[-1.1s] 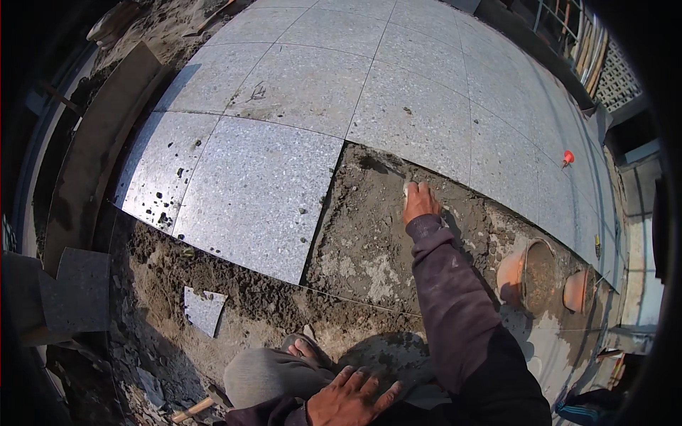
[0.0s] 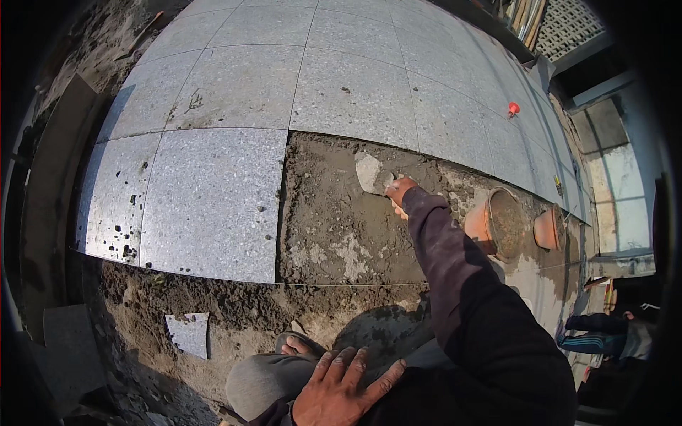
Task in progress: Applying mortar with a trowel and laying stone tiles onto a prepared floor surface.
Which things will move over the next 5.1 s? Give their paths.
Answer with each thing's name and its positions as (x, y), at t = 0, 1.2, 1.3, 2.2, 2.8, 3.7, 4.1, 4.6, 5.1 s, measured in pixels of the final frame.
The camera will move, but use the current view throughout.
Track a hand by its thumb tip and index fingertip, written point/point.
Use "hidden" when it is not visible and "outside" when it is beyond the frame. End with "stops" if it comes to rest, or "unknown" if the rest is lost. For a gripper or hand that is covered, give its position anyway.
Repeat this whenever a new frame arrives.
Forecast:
metal trowel with wooden handle: (377, 178) (311, 265) (317, 192) (510, 193) (556, 351) hidden hidden hidden hidden
left hand: (368, 388)/(404, 363) (376, 391)/(414, 368) (393, 394)/(432, 366) (398, 355)/(424, 329) (392, 309)/(398, 289) (414, 334)/(403, 338) (445, 342)/(434, 345) (422, 404)/(405, 407) (184, 372)/(178, 364)
right hand: (388, 190)/(390, 187) (322, 274)/(334, 269) (325, 207)/(338, 213) (522, 216)/(523, 215) (537, 356)/(542, 361) (548, 265)/(548, 262) (471, 256)/(468, 244) (545, 291)/(540, 280) outside

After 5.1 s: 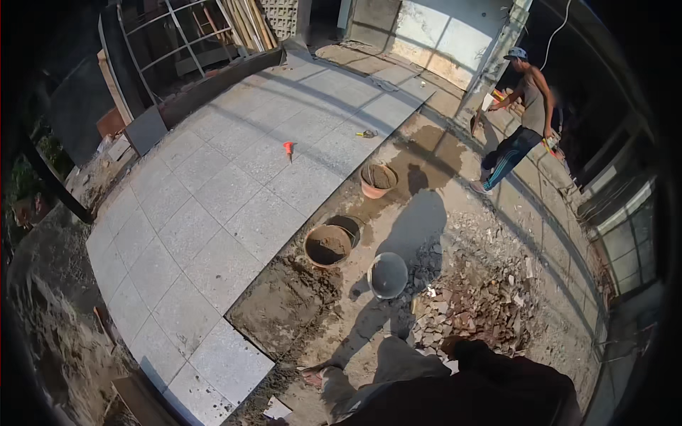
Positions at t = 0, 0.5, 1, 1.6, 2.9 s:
left hand: (274, 409)/(271, 409) (321, 366)/(318, 362) (382, 361)/(375, 357) (440, 244)/(434, 242) (501, 136)/(501, 145)
right hand: (446, 356)/(449, 354) (473, 395)/(472, 395) (463, 380)/(459, 382) (485, 345)/(484, 345) (514, 138)/(511, 131)

